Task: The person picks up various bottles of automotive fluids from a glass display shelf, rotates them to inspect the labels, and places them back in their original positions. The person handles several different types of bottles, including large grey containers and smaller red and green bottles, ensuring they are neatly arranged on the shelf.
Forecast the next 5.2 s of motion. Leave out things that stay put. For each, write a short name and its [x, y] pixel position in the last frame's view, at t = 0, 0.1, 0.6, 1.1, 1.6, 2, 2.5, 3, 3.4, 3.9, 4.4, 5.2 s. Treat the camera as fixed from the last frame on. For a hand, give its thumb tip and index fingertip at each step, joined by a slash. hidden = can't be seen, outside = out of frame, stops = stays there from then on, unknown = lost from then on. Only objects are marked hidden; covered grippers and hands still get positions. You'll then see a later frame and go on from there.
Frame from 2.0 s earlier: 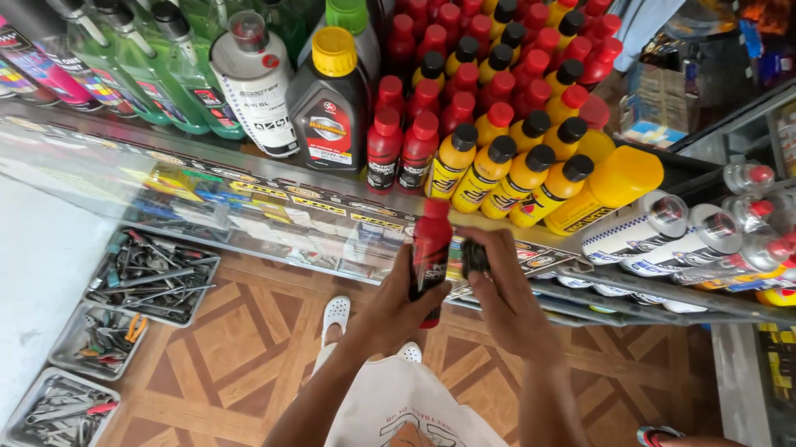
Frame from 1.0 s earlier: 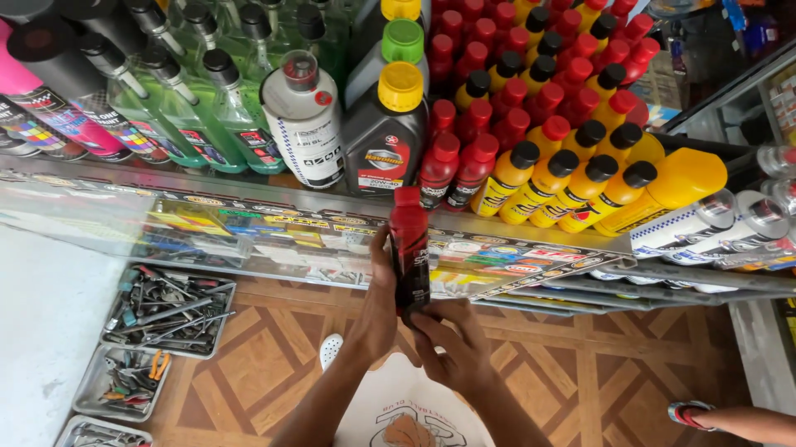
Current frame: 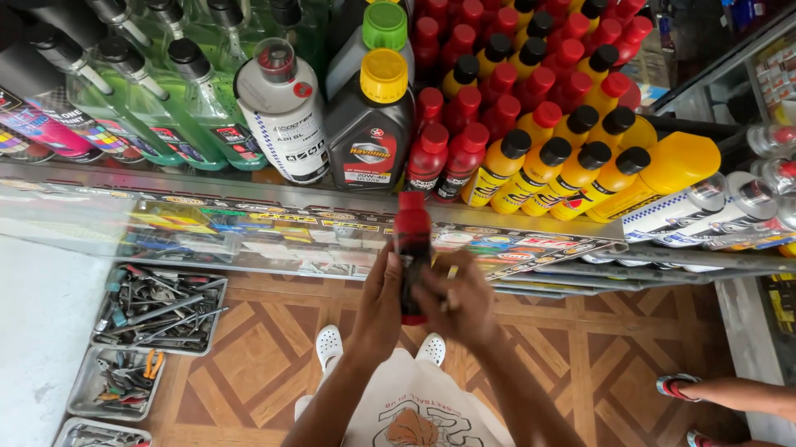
small red oil bottle with black label: [413, 257] [406, 253] [409, 253] [415, 262] [416, 269] [410, 260] [403, 259] [405, 255] [407, 261] [429, 290] [422, 304] [456, 263]
small dark wiping cloth: [433, 283] [417, 310] [433, 283] [432, 235] [435, 242] [418, 304] [412, 299] [422, 291] [425, 304] [468, 270] [426, 247] [523, 198]
left hand: [396, 255]/[403, 230] [401, 255]/[402, 227] [399, 250]/[407, 221] [395, 250]/[415, 231] [409, 259]/[425, 242] [409, 255]/[420, 246] [407, 259]/[405, 238] [408, 253]/[410, 232] [428, 278]/[418, 239] [445, 305]/[447, 293] [422, 305]/[436, 297] [456, 267]/[470, 235]
right hand: [418, 287]/[424, 275] [413, 312]/[419, 300] [420, 286]/[419, 278] [431, 246]/[429, 230] [432, 242]/[433, 227] [419, 306]/[424, 298] [414, 316]/[415, 304] [419, 300]/[424, 293] [431, 302]/[419, 295] [478, 256]/[456, 239] [442, 248]/[423, 231] [531, 190]/[510, 183]

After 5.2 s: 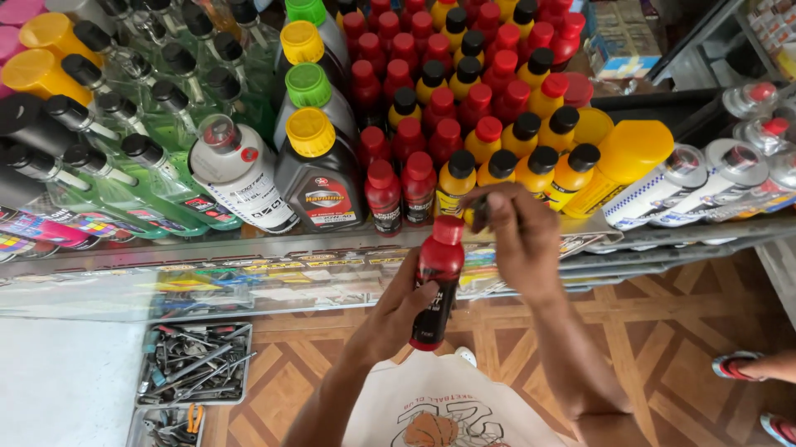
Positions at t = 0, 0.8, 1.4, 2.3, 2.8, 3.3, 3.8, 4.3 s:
small red oil bottle with black label: [437, 283] [389, 19] [356, 86] [371, 98] stops
small red oil bottle with black label: [364, 83] hidden hidden [351, 58] [520, 95] [523, 243] [483, 282] [423, 292]
small dark wiping cloth: [480, 211] [420, 126] [378, 68] [372, 55] [620, 46] [586, 195] [491, 254] [438, 312]
left hand: [434, 289]/[444, 253] [395, 33]/outside [304, 47]/outside [349, 351]/[320, 339] [466, 293]/[415, 283] [528, 264]/[506, 213] [481, 296]/[464, 250] [417, 306]/[405, 258]

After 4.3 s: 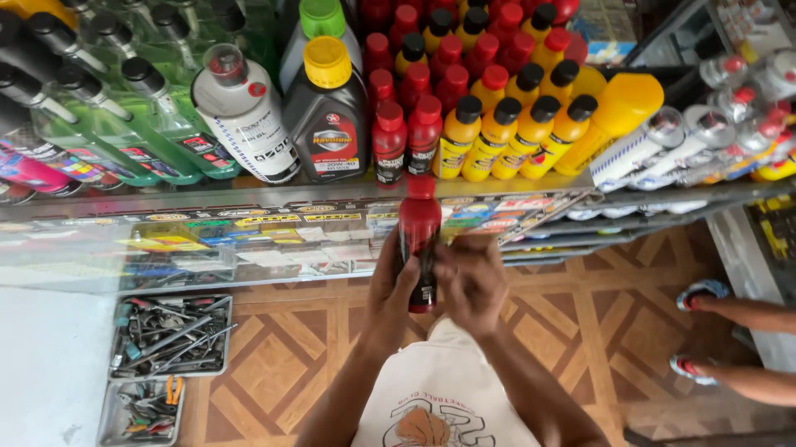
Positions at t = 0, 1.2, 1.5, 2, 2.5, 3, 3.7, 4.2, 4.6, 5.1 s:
small red oil bottle with black label: [420, 245] [407, 264] [386, 249] [333, 251] [321, 234] [412, 242] [627, 229] [721, 254] [751, 268] [652, 246]
small dark wiping cloth: [434, 263] [415, 221] [394, 294] [345, 293] [350, 270] [433, 282] [658, 219] [772, 247] [779, 273] [685, 243]
left hand: [414, 258]/[404, 216] [395, 276]/[416, 255] [372, 263]/[382, 233] [325, 269]/[329, 236] [317, 249]/[324, 212] [412, 258]/[421, 230] [602, 230]/[608, 207] [679, 250]/[674, 231] [745, 261]/[747, 248] [630, 237]/[638, 224]
right hand: [440, 265]/[436, 248] [424, 236]/[425, 221] [398, 313]/[400, 299] [348, 307]/[339, 302] [353, 300]/[343, 290] [435, 304]/[429, 289] [657, 243]/[672, 204] [720, 294]/[786, 232] [700, 319]/outside [629, 308]/[687, 243]

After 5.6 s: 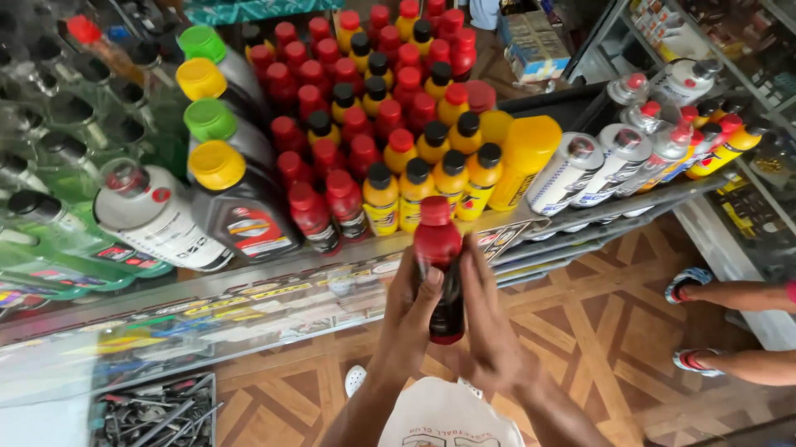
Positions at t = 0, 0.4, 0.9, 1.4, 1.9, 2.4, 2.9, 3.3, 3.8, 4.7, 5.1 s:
small red oil bottle with black label: [440, 268] [360, 269] [382, 280] [460, 286] [490, 282] [561, 323] [522, 293] [493, 234] [297, 1] [279, 96] [286, 103]
small red oil bottle with black label: [281, 83] [281, 83] [281, 83] [281, 83] [281, 83] [281, 83] [281, 83] [281, 83] hidden hidden [273, 68]
small dark wiping cloth: [458, 267] [392, 307] [416, 311] [517, 261] [493, 271] [598, 276] [517, 231] [501, 158] outside [283, 84] [284, 61]
left hand: [440, 276]/[449, 249] [374, 280]/[362, 243] [387, 300]/[381, 250] [474, 317]/[478, 287] [505, 311]/[494, 276] [568, 353]/[564, 332] [542, 304]/[531, 294] [520, 239]/[498, 205] [322, 39]/outside [185, 53]/outside [174, 201]/[148, 137]
right hand: [442, 339]/[461, 255] [370, 391]/[390, 311] [384, 360]/[424, 292] [524, 287]/[515, 251] [498, 338]/[507, 267] [604, 290]/[559, 263] [522, 255]/[507, 234] [493, 177]/[497, 158] outside [297, 100]/[293, 78] [296, 85]/[288, 57]

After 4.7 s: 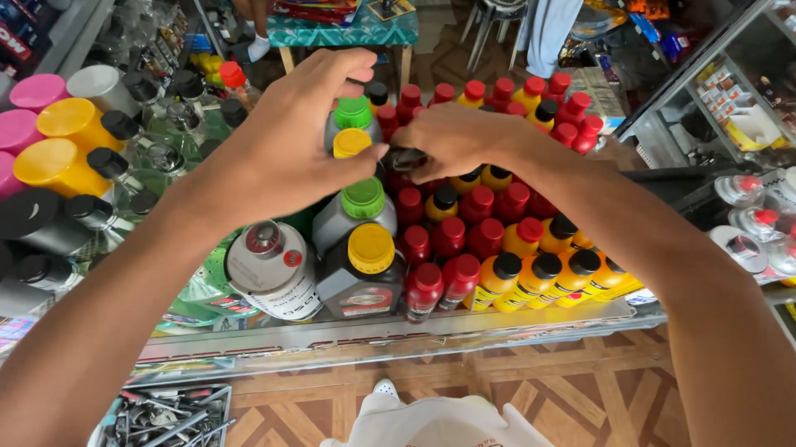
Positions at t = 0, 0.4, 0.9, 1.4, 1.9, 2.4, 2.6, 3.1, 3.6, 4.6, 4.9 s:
small red oil bottle with black label: hidden [395, 139] [424, 109] [592, 294] [575, 404] [614, 436] [592, 429] [492, 437] [430, 436] [489, 414] [512, 424]
small dark wiping cloth: [405, 159] [405, 132] [457, 70] [690, 246] [593, 423] [649, 445] outside [526, 427] [448, 403] [531, 426] [537, 407]
left hand: [371, 157]/[373, 61] [343, 322]/[343, 263] [401, 386]/[409, 359] [587, 351]/[588, 284] outside/[547, 377] outside/[587, 413] outside/[559, 403] outside/[467, 413] outside/[406, 403] [509, 432]/[491, 388] [519, 446]/[507, 396]
right hand: [418, 178]/[416, 154] [413, 157]/[409, 128] [479, 79]/[467, 50] [641, 268]/[650, 215] outside/[608, 407] outside/[645, 415] outside/[639, 437] outside/[523, 430] outside/[442, 395] outside/[530, 426] outside/[532, 398]

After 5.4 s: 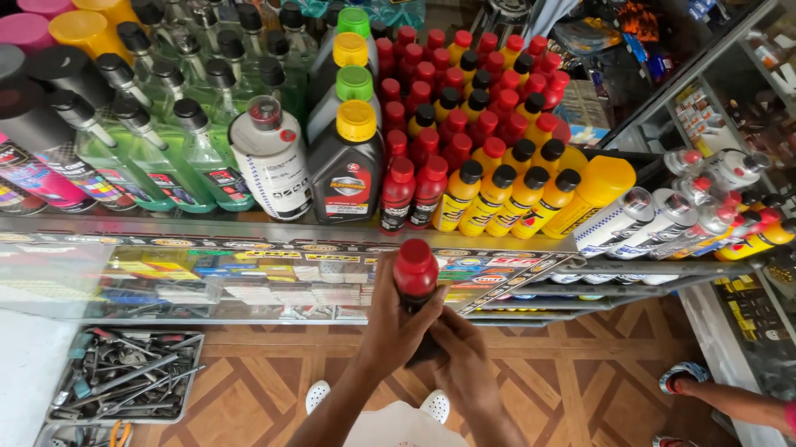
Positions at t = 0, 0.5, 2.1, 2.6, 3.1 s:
small red oil bottle with black label: [417, 288] [357, 357] outside [394, 17] [390, 61]
small dark wiping cloth: [429, 348] [339, 323] hidden outside [404, 45]
left hand: [441, 292]/[422, 258] [360, 378]/[377, 366] outside [398, 22]/outside [380, 27]/outside
right hand: [440, 324]/[424, 305] [344, 336]/[341, 301] unknown

